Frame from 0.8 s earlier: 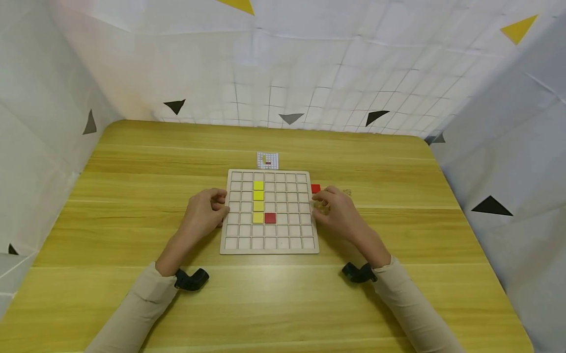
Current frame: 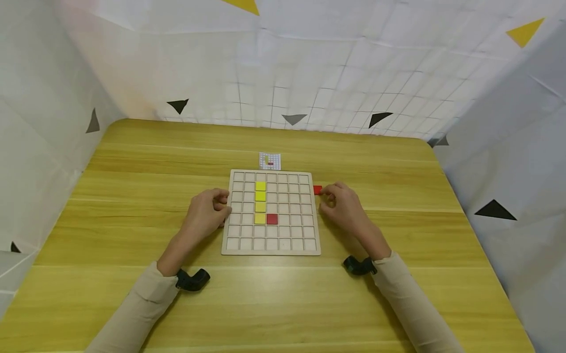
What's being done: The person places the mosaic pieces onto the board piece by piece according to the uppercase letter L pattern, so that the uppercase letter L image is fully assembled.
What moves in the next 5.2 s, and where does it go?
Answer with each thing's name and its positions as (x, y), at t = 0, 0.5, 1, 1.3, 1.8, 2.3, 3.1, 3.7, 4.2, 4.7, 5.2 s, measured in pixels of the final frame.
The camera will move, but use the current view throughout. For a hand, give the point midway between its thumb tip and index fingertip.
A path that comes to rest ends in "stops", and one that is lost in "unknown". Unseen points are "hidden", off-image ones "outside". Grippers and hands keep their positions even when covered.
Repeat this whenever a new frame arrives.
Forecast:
red square mosaic tile: (317, 190) (318, 191) (319, 190) (320, 190) (323, 190) (322, 195) (309, 205) (297, 212) (286, 216) stops
right hand: (328, 199) (325, 191) (322, 192) (324, 192) (326, 192) (324, 196) (310, 207) (297, 216) (289, 220) stops

